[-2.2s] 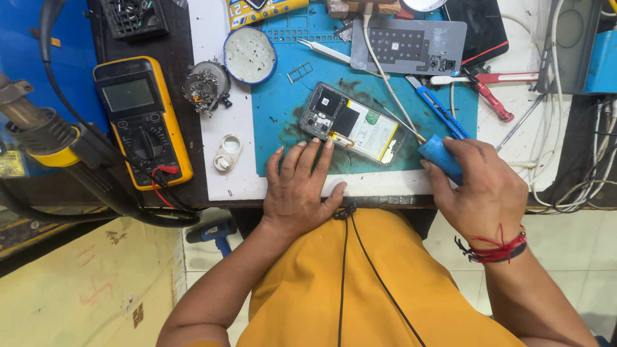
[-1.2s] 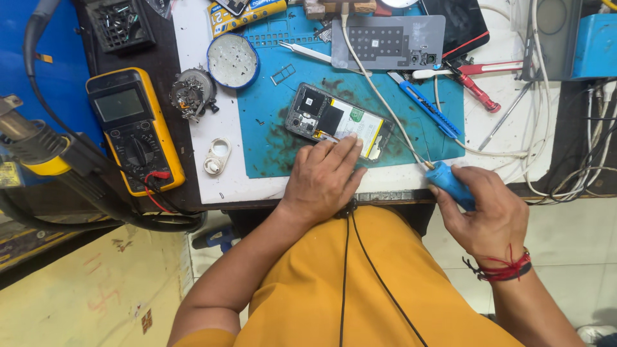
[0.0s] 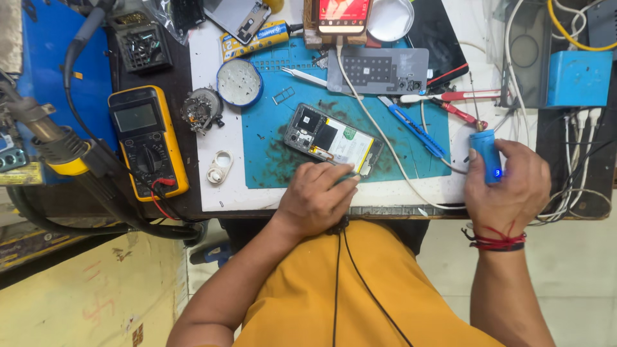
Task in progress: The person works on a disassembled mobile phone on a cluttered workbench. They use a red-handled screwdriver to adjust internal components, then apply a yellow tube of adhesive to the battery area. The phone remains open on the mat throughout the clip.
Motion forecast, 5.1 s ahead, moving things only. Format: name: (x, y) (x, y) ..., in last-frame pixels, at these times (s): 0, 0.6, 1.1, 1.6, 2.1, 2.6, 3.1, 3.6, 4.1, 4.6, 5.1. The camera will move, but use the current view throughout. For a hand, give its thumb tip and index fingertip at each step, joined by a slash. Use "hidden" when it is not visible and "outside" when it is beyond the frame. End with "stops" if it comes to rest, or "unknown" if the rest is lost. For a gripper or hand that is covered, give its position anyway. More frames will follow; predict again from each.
opened smartphone with exposed battery: (333, 140) (326, 140) (404, 93) (336, 153) (334, 155) (337, 151) stops
yellow and blue adhesive tube: (255, 40) (255, 40) (255, 40) (255, 40) (255, 40) (283, 30) (324, 118) (354, 175) (355, 169) (353, 141) (299, 135)
small black tube cap: (296, 28) (296, 28) (296, 28) (296, 28) (296, 28) (301, 29) (253, 110) (300, 176) (320, 177) hidden hidden
left hand: (353, 192)/(355, 179) (334, 187)/(330, 183) (367, 207)/(367, 146) (303, 175)/(276, 108) (283, 72)/(281, 50) (287, 47)/(277, 18) (293, 124)/(292, 90) (333, 188)/(334, 161) (324, 184)/(341, 162) (240, 140)/(255, 140) (289, 169)/(294, 155)
right hand: (477, 157)/(497, 149) (339, 170)/(350, 129) (406, 134)/(436, 114) (354, 180)/(367, 151) (349, 186)/(357, 171) (377, 195)/(384, 190) (422, 154)/(392, 129) (405, 180)/(365, 156) (384, 171)/(361, 163) (371, 150)/(374, 129) (321, 140)/(324, 122)

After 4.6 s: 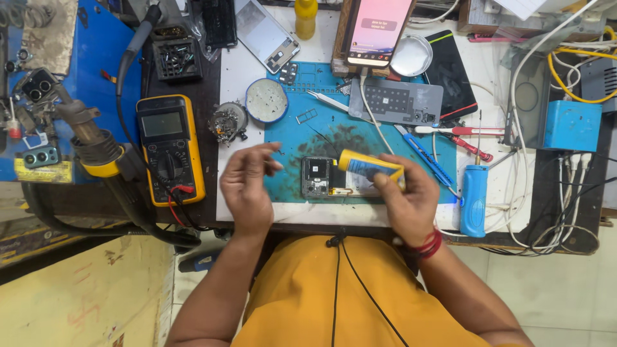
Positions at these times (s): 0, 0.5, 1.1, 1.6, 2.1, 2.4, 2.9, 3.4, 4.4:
yellow and blue adhesive tube: (370, 168) (321, 159) (337, 159) (386, 156) (423, 164) (425, 180) (414, 201) (324, 165) (300, 200)
left hand: (256, 156)/(270, 158) (300, 188)/(305, 175) (303, 188)/(303, 184) (318, 188)/(304, 192) (338, 193)/(312, 187) (338, 193)/(311, 192) (339, 194)/(310, 196) (329, 199)/(293, 186) (317, 197)/(298, 164)
right hand: (379, 176)/(382, 157) (334, 163)/(338, 146) (347, 166)/(351, 150) (392, 160)/(400, 147) (428, 168)/(438, 157) (428, 185)/(438, 175) (418, 202)/(428, 191) (336, 172)/(339, 155) (328, 223)/(310, 205)

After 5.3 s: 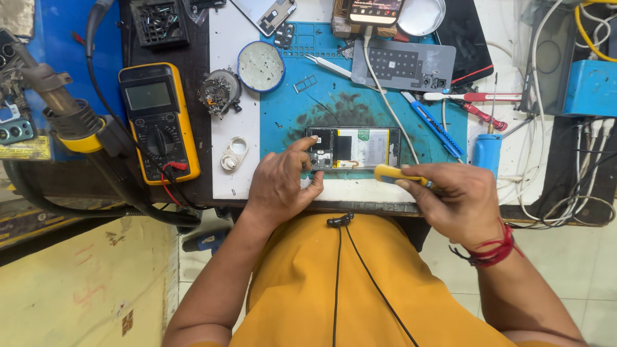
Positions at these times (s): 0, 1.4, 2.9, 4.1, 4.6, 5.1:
yellow and blue adhesive tube: (400, 174) (431, 162) (344, 153) (348, 136) (343, 138) (335, 157)
left hand: (319, 171)/(302, 160) (321, 170)/(304, 159) (323, 174)/(302, 161) (323, 172)/(302, 162) (326, 175)/(301, 162) (304, 174)/(289, 164)
right hand: (404, 184)/(407, 168) (436, 161)/(443, 148) (345, 155)/(350, 143) (351, 138)/(357, 125) (347, 141)/(351, 127) (336, 160)/(339, 146)

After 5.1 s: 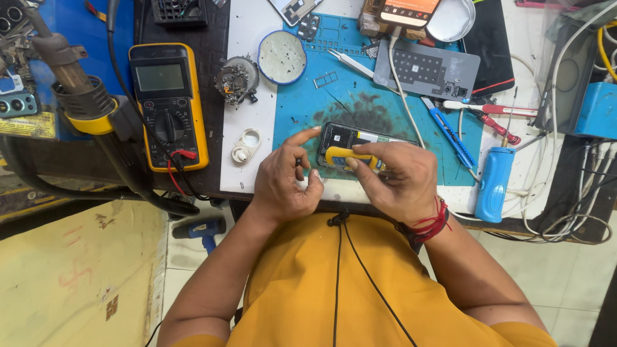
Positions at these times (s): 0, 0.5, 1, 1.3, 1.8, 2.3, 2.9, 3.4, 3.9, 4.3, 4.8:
yellow and blue adhesive tube: (351, 159) (358, 169) (368, 163) (369, 168) (375, 159) (380, 165) (381, 157) (387, 140) (386, 137) (378, 140) (362, 136)
right hand: (352, 162)/(357, 148) (360, 172)/(366, 161) (371, 163)/(377, 153) (372, 168)/(376, 157) (377, 158)/(384, 148) (383, 165)/(389, 153) (385, 157)/(391, 145) (392, 140)/(400, 129) (389, 137)/(397, 126) (380, 138)/(389, 128) (364, 138)/(370, 127)

